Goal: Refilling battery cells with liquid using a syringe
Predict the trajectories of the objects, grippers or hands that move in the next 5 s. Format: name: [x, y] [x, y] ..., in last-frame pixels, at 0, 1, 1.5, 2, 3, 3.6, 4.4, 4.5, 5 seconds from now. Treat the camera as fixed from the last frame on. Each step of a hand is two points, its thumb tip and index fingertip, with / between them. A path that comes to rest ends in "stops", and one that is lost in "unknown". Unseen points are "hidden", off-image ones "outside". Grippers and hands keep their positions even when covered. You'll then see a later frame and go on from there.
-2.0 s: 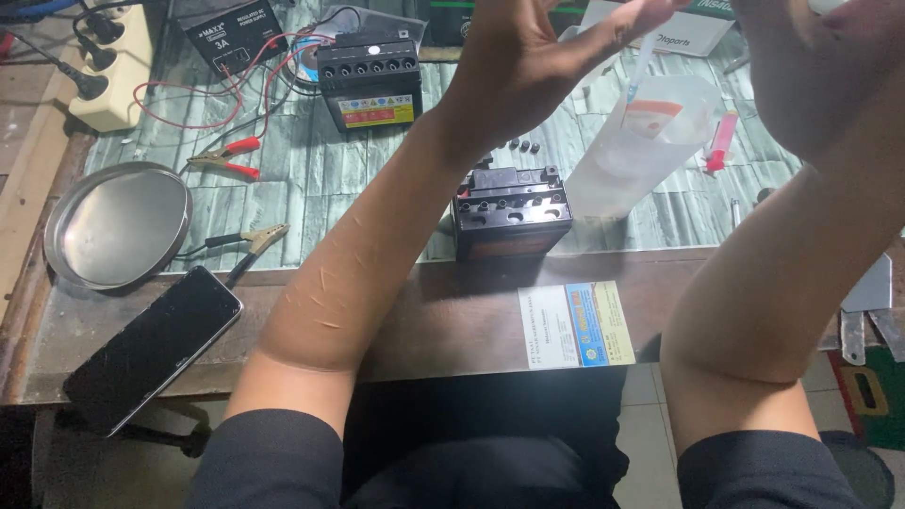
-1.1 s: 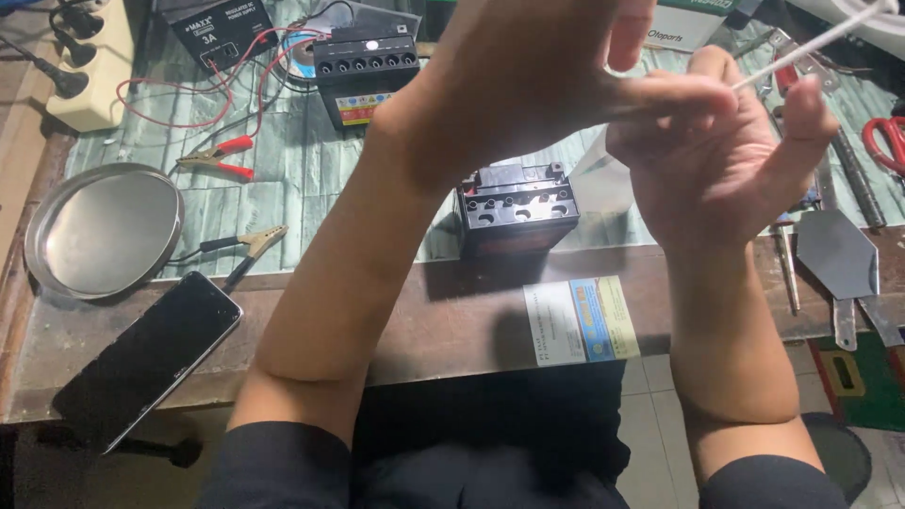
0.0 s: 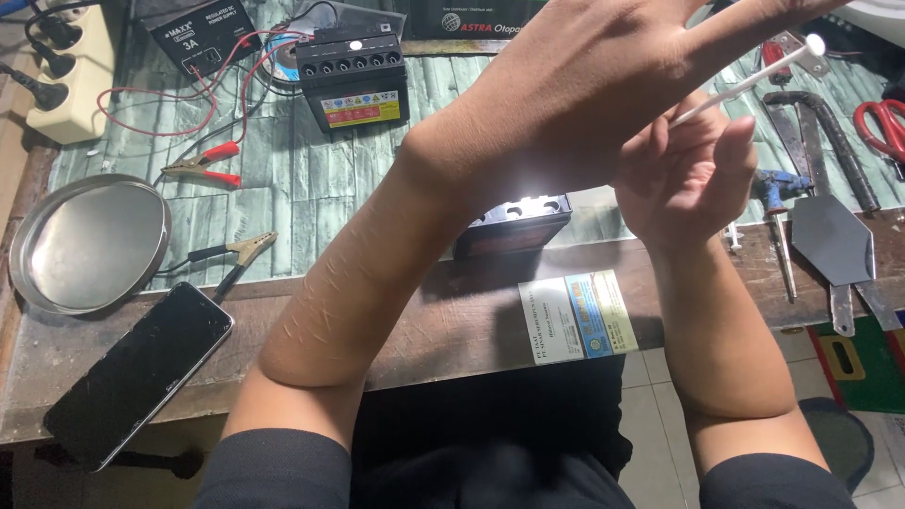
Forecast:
thin clear syringe with white plunger: [670, 126] [599, 134] [601, 131] [602, 132] [606, 136] [604, 138] [602, 131] [602, 131] [771, 110]
left hand: [705, 75]/outside [619, 40]/[626, 32] [676, 42]/outside [684, 30]/[681, 19] [678, 73]/[669, 50] [632, 106]/[650, 76] [590, 119]/[623, 110] [585, 125]/[620, 110] [592, 46]/[529, 45]
right hand: [746, 120]/[641, 166] [577, 135]/[558, 132] [581, 133]/[559, 139] [587, 133]/[589, 161] [591, 136]/[596, 169] [597, 133]/[594, 159] [601, 127]/[583, 153] [600, 127]/[586, 155] outside/[786, 130]

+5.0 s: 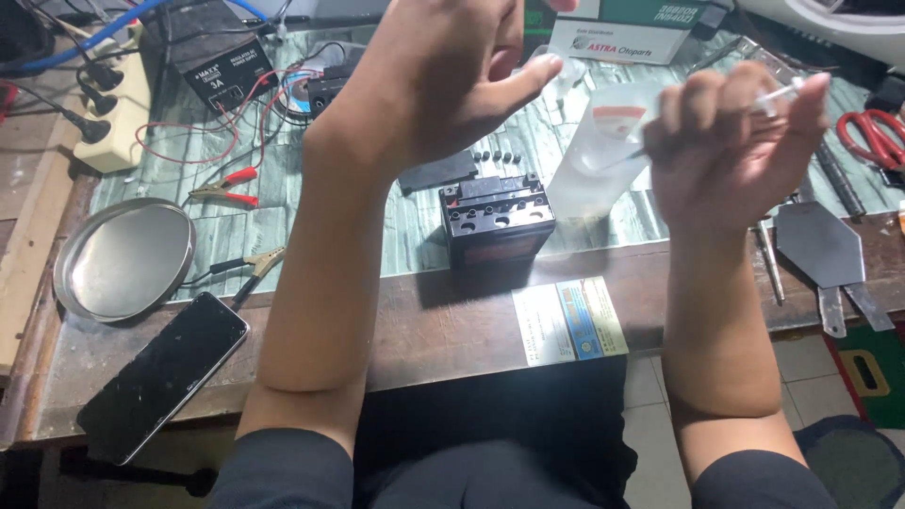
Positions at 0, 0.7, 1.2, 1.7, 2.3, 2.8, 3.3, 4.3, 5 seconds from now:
thin clear syringe with white plunger: [714, 120] [697, 33] [656, 78] [629, 93] [629, 85] [635, 78] [639, 72] [654, 42] [638, 47]
left hand: [554, 72]/[497, 73] [652, 88]/[626, 48] [652, 98]/[643, 42] [652, 93]/[634, 67] [644, 84]/[624, 71] [648, 85]/[620, 77] [646, 84]/[625, 78] [643, 84]/[629, 79] [629, 73]/[630, 71]
right hand: [827, 89]/[730, 137] outside/[698, 12] [649, 65]/[677, 57] [627, 61]/[651, 78] [631, 57]/[662, 84] [637, 45]/[683, 71] [640, 29]/[687, 52] outside outside/[699, 2]

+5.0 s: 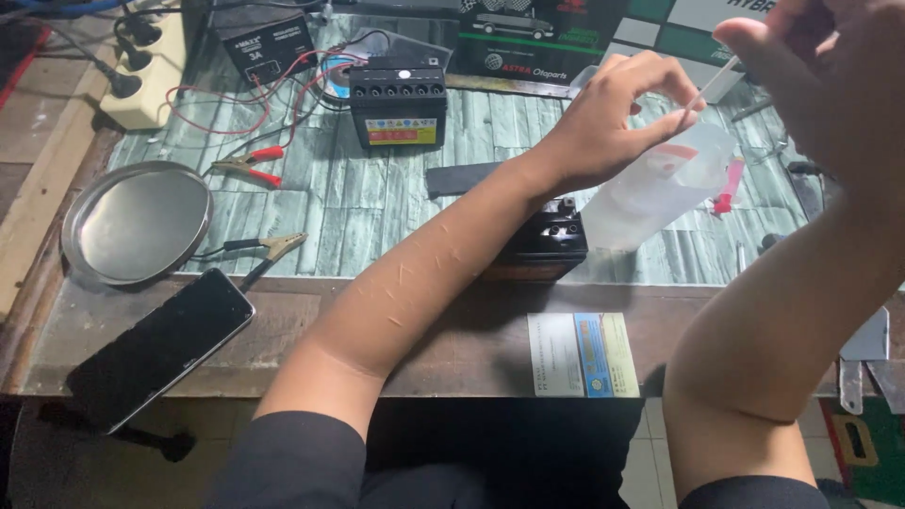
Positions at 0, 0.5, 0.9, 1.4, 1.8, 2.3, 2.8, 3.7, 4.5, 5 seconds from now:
thin clear syringe with white plunger: [703, 93] [725, 98] outside [619, 89] [584, 113] [572, 138] [559, 137] [551, 152] stops
left hand: [692, 120]/[692, 118] [719, 121]/[710, 116] outside [592, 134]/[579, 136] [558, 196]/[543, 159] [536, 208]/[513, 204] [515, 185]/[513, 206] [543, 198]/[523, 182] [533, 198]/[512, 176] [522, 190]/[532, 190]

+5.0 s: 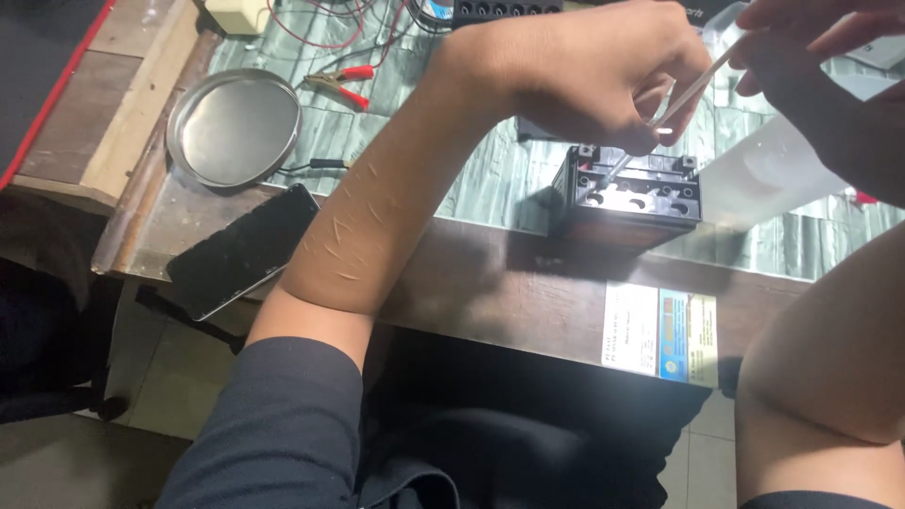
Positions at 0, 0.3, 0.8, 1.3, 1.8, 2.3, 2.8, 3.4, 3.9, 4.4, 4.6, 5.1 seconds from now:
thin clear syringe with white plunger: [686, 96] [678, 102] [687, 96] [681, 101] [677, 108] [669, 112] [658, 121] [645, 138] [635, 146] [673, 107] [729, 56] outside
left hand: [644, 139]/[658, 140] [623, 152]/[645, 131] [649, 173]/[653, 131] [635, 149]/[636, 126] [630, 128]/[656, 126] [648, 123]/[631, 110] [626, 135]/[646, 134] [623, 143]/[630, 135] [621, 144]/[621, 131] [715, 110]/[695, 85] [767, 74]/[765, 47] [821, 15]/outside
right hand: [758, 25]/[743, 36] [752, 38]/[744, 37] [742, 28]/[755, 18] [738, 42]/[761, 34] [713, 59]/[746, 62] [696, 76]/[689, 90] [693, 75]/[695, 85] [656, 100]/[683, 123] [665, 118]/[654, 119] [706, 62]/[725, 52] [769, 19]/[778, 29] outside

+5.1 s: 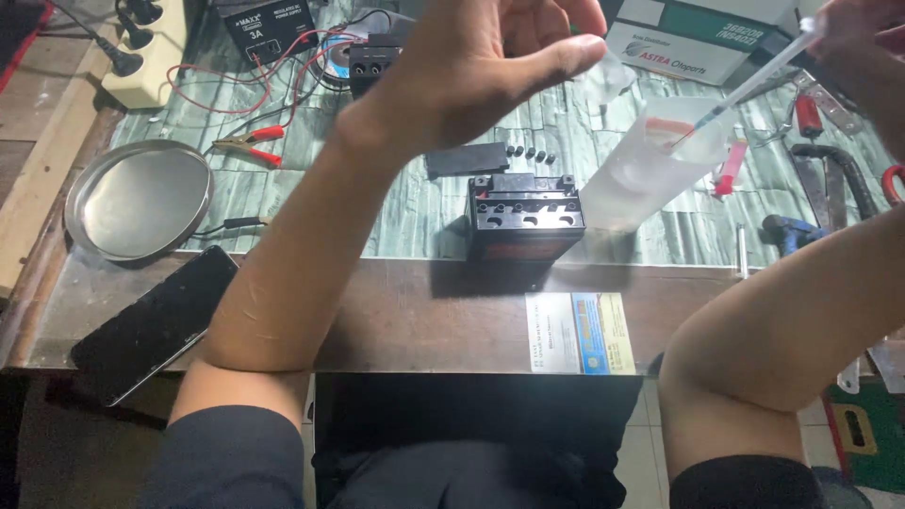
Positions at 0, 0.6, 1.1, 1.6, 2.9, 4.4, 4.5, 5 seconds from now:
thin clear syringe with white plunger: [749, 82] [716, 91] [710, 90] [722, 67] [682, 44] [541, 122] [538, 124] [555, 85]
left hand: [608, 54]/[597, 39] [744, 104]/[706, 88] [733, 106]/[687, 97] [732, 99]/[691, 93] [677, 35]/outside [519, 187]/[516, 180] [514, 188]/[515, 181] [516, 182]/[522, 184]
right hand: [799, 28]/[806, 17] [703, 82]/[738, 78] [701, 67]/[740, 65] [725, 18]/[767, 17] outside/[763, 46] [536, 106]/[558, 106] [536, 113]/[563, 106] [578, 20]/[582, 6]

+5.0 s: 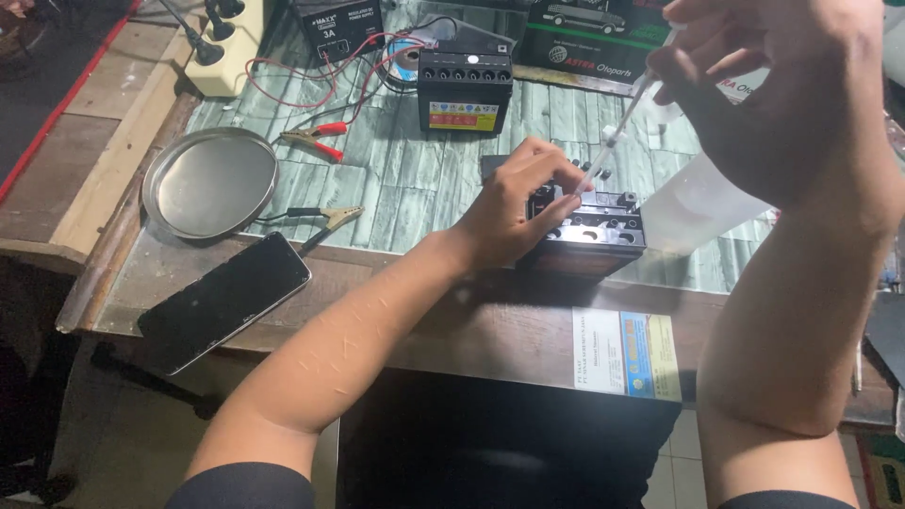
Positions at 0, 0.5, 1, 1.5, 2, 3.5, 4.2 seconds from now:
thin clear syringe with white plunger: [632, 103] [624, 111] [624, 100] [614, 103] [598, 130] [596, 160] [852, 85]
left hand: [579, 196]/[582, 198] [581, 190]/[578, 194] [578, 189]/[574, 193] [579, 188]/[582, 184] [578, 180]/[574, 186] [584, 188]/[584, 191] [557, 174]/[572, 147]
right hand: [665, 42]/[672, 28] [659, 49]/[666, 63] [655, 42]/[663, 30] [627, 79]/[640, 46] [607, 139]/[650, 9] [601, 151]/[668, 147] [824, 64]/[826, 73]

